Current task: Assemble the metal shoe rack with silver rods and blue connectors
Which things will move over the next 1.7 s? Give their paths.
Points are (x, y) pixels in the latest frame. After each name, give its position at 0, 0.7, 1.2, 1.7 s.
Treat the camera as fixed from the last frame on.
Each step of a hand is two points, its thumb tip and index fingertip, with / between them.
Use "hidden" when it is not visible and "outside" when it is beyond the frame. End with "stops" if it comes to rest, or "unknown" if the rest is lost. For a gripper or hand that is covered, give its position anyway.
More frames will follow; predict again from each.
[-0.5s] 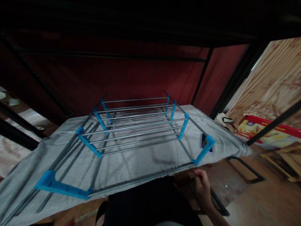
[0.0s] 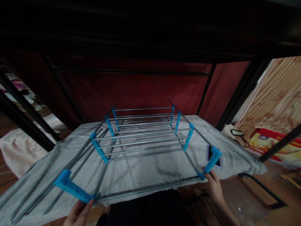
metal shoe rack with blue connectors: (143, 143) (146, 146) (145, 144) (151, 144)
right hand: (205, 173)/(205, 171) (202, 168)/(202, 169) (201, 165)/(201, 166) (202, 168)/(204, 167)

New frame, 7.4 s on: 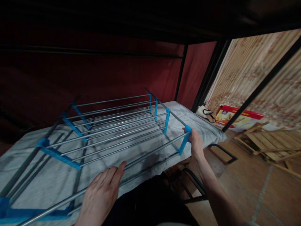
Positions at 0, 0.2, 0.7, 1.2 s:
metal shoe rack with blue connectors: (118, 141) (118, 141) (118, 141) (126, 143)
silver metal rod: (118, 171) (120, 168) (122, 168) (129, 167)
right hand: (193, 130)/(185, 129) (193, 130)/(184, 131) (193, 130)/(184, 132) (175, 152)/(174, 140)

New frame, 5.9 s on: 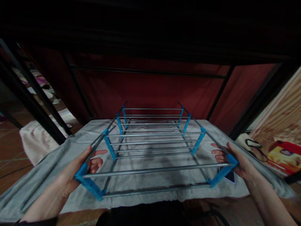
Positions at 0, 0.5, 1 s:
right hand: (224, 146)/(214, 146) (219, 147)/(212, 146) (217, 147)/(211, 147)

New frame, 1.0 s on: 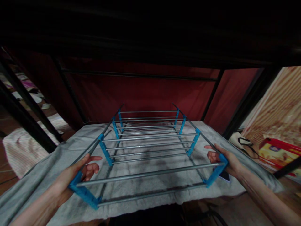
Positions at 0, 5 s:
right hand: (212, 147)/(206, 148) (198, 191)/(194, 190)

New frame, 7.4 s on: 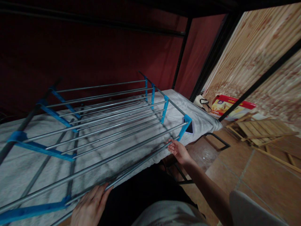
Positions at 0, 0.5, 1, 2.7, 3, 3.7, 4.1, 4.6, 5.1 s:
metal shoe rack with blue connectors: (108, 132) (108, 132) (110, 132) (123, 137) (123, 137) (118, 138) (116, 140) stops
silver metal rod: (123, 176) (120, 176) (119, 178) (138, 169) (138, 168) (136, 168) stops
left hand: (105, 197)/(108, 188) (108, 192)/(109, 184) (116, 185)/(118, 175) unknown
right hand: (171, 140)/(170, 141) (173, 141)/(172, 142) (183, 141)/(182, 134) (63, 219)/(59, 216) (59, 217)/(61, 213) (56, 217)/(59, 215) (55, 220)/(58, 210) (52, 221)/(59, 211) (51, 221)/(58, 214)

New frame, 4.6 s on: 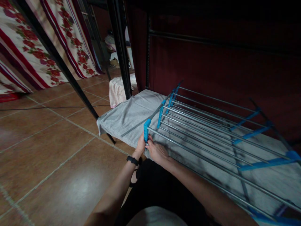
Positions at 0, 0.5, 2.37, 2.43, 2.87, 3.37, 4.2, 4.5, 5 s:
right hand: (146, 147)/(147, 145) (147, 146)/(147, 146) (147, 145)/(146, 144) (147, 145)/(146, 144) (147, 146)/(146, 144) (147, 146)/(145, 144) (151, 149)/(151, 141) (164, 163)/(162, 156) (163, 160)/(161, 156)

